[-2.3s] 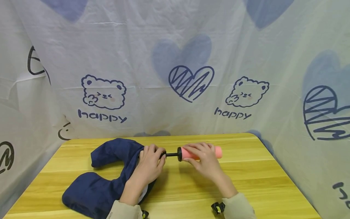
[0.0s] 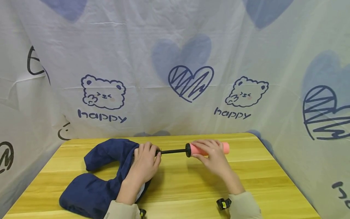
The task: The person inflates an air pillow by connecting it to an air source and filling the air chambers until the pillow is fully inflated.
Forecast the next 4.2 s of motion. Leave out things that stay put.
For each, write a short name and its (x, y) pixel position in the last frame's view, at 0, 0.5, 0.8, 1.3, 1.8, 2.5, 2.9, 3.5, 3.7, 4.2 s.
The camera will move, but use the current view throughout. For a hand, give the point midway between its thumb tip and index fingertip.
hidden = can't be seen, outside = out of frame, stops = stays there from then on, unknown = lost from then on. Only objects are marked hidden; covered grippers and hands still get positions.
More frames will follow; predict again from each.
pink and black hand pump: (196, 150) (191, 154) (189, 155) (191, 153) (195, 150) (190, 156) (192, 154) (196, 147) (194, 150) (190, 155)
left hand: (160, 151) (168, 154) (168, 154) (166, 152) (161, 150) (169, 154) (168, 153) (160, 149) (163, 150) (169, 154)
right hand: (190, 148) (176, 152) (174, 153) (179, 151) (188, 148) (175, 154) (178, 152) (190, 146) (187, 147) (175, 154)

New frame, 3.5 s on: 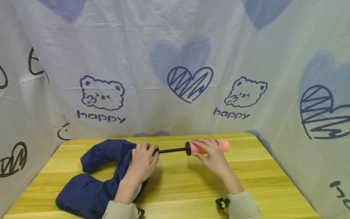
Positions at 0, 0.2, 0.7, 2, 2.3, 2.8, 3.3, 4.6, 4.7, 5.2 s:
navy U-shaped inflatable pillow: (112, 183) (114, 183) (121, 185) (115, 183) (120, 184) (120, 184) (116, 183) (118, 183) (118, 184) (111, 184)
pink and black hand pump: (195, 148) (193, 151) (189, 156) (193, 151) (190, 155) (190, 155) (192, 152) (189, 154) (190, 154) (193, 148)
left hand: (159, 150) (162, 150) (169, 155) (162, 151) (167, 154) (168, 154) (163, 152) (166, 153) (165, 152) (158, 150)
right hand: (190, 147) (186, 148) (175, 154) (184, 149) (175, 153) (175, 153) (182, 150) (175, 152) (176, 152) (187, 147)

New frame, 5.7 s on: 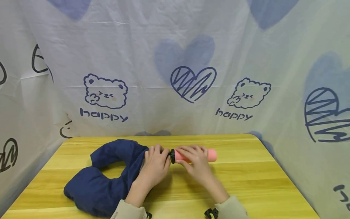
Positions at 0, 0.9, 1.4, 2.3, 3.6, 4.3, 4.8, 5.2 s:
pink and black hand pump: (190, 156) (193, 150) (192, 153) (191, 153) (192, 154) (193, 150) (194, 149) (192, 154)
left hand: (169, 154) (163, 150) (166, 152) (168, 153) (171, 153) (165, 150) (163, 149) (170, 153)
right hand: (175, 153) (184, 149) (181, 151) (178, 152) (176, 153) (184, 148) (186, 147) (176, 152)

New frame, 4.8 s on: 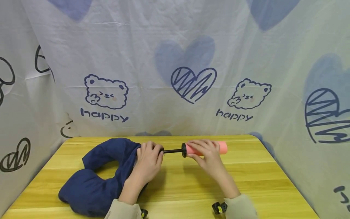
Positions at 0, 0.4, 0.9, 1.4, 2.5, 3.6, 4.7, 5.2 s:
navy U-shaped inflatable pillow: (115, 182) (123, 183) (121, 183) (116, 182) (121, 184) (118, 182) (118, 182) (112, 182)
left hand: (163, 149) (170, 153) (170, 152) (164, 149) (170, 153) (165, 150) (165, 149) (161, 148)
right hand: (186, 147) (176, 153) (178, 152) (187, 147) (176, 153) (182, 149) (183, 148) (187, 147)

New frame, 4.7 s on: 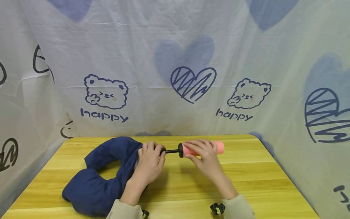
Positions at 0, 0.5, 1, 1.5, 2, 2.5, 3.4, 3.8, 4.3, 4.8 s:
navy U-shaped inflatable pillow: (118, 182) (113, 182) (122, 183) (121, 182) (111, 182) (121, 183) (118, 183) (110, 182) (120, 183) (121, 183)
left hand: (165, 149) (161, 148) (170, 153) (168, 152) (158, 148) (168, 152) (165, 150) (157, 147) (168, 153) (168, 153)
right hand: (183, 148) (187, 147) (176, 153) (178, 151) (190, 145) (178, 152) (182, 149) (192, 145) (176, 152) (176, 153)

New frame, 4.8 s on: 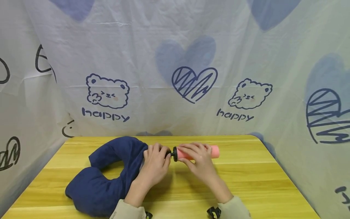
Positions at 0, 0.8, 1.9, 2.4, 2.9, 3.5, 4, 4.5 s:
navy U-shaped inflatable pillow: (121, 182) (111, 181) (121, 183) (115, 182) (116, 182) (121, 183) (117, 182) (109, 182)
pink and black hand pump: (192, 153) (198, 146) (192, 154) (194, 149) (193, 152) (191, 154) (193, 152) (198, 147)
left hand: (170, 152) (158, 147) (169, 152) (162, 149) (163, 151) (170, 153) (165, 151) (158, 148)
right hand: (177, 152) (192, 145) (176, 152) (186, 147) (182, 150) (175, 153) (182, 150) (191, 146)

